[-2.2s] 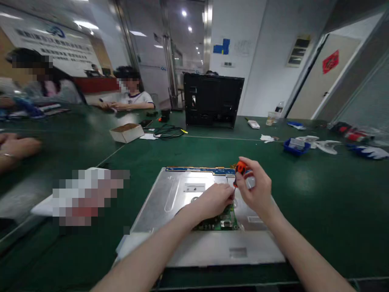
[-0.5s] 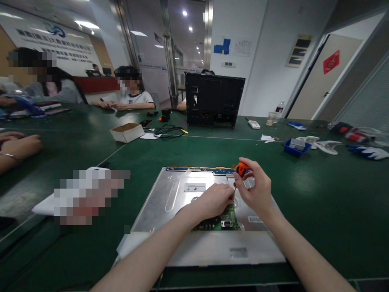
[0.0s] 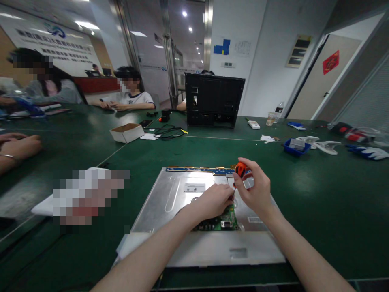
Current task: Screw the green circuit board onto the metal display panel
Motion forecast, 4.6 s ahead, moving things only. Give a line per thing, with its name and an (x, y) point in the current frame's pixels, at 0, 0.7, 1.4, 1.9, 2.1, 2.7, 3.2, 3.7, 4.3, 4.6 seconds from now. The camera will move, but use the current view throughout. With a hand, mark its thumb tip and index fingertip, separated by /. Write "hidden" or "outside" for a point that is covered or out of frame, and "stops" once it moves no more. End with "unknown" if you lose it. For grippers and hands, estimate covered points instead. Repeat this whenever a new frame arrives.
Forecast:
orange and black screwdriver: (239, 174) (240, 174) (243, 174) (244, 175) (244, 174) (248, 171) (264, 188) (268, 199) (264, 197) (262, 197)
left hand: (231, 201)/(233, 200) (230, 204)/(233, 201) (228, 205)/(231, 203) (216, 182)/(216, 181) (200, 179)/(198, 178) (189, 186)/(193, 188) (234, 219)/(237, 220) (234, 226)/(238, 231) (234, 231)/(240, 235) (235, 225)/(240, 230)
right hand: (235, 174)/(237, 162) (237, 174)/(239, 162) (241, 172)/(242, 161) (242, 172)/(243, 160) (241, 172)/(242, 161) (245, 169)/(247, 158) (264, 175)/(267, 162) (267, 187)/(267, 174) (262, 187)/(261, 174) (260, 186)/(259, 173)

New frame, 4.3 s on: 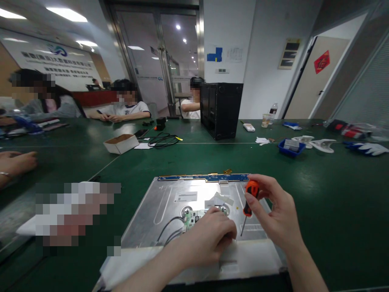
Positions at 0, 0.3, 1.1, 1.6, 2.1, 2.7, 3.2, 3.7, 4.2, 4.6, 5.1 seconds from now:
orange and black screwdriver: (249, 205) (247, 205) (244, 207) (239, 210) (233, 208) stops
left hand: (226, 242)/(231, 246) (225, 236)/(231, 241) (224, 238)/(228, 240) (222, 243)/(228, 241) (224, 241)/(231, 240) (223, 242)/(229, 240) (223, 241)/(229, 239) (222, 242)/(227, 238) (224, 242)/(226, 241) (223, 242)/(227, 240) (225, 242)/(230, 242)
right hand: (247, 194)/(246, 181) (245, 194)/(244, 181) (243, 195)/(242, 182) (238, 206)/(237, 189) (232, 208)/(230, 193) (230, 210)/(227, 195) (228, 209)/(225, 195) (225, 209)/(228, 196) (229, 212)/(223, 196) (225, 209)/(224, 198) (232, 210)/(224, 194)

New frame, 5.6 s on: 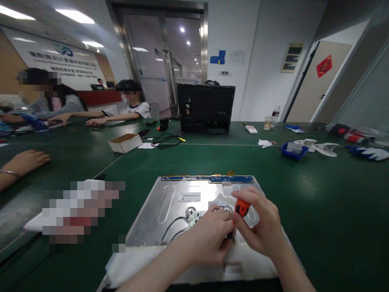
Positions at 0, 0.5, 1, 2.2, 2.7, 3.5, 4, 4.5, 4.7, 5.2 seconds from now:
right hand: (234, 211)/(231, 199) (238, 210)/(232, 195) (234, 212)/(231, 199) (242, 209)/(231, 194) (235, 208)/(233, 200) (239, 209)/(233, 197) (233, 207)/(237, 201) (239, 213)/(230, 193) (239, 212)/(230, 192) (233, 209)/(233, 199)

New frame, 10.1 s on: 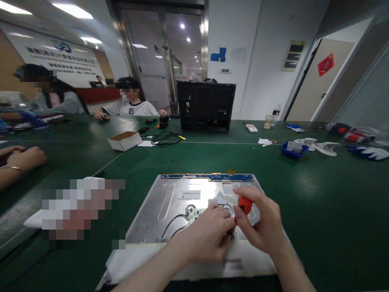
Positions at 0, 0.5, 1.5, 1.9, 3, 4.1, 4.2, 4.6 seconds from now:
right hand: (237, 207)/(233, 195) (242, 211)/(231, 192) (241, 210)/(231, 193) (234, 207)/(233, 197) (233, 209)/(232, 198) (229, 208)/(231, 194) (228, 209)/(231, 195) (240, 212)/(231, 193)

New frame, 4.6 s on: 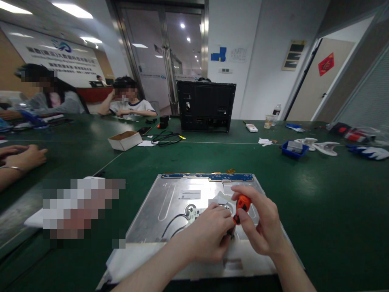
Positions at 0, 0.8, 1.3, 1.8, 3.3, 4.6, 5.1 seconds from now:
right hand: (241, 212)/(231, 193) (238, 212)/(229, 193) (235, 207)/(232, 196) (241, 211)/(230, 193) (234, 210)/(229, 193) (240, 210)/(230, 193) (233, 209)/(230, 196)

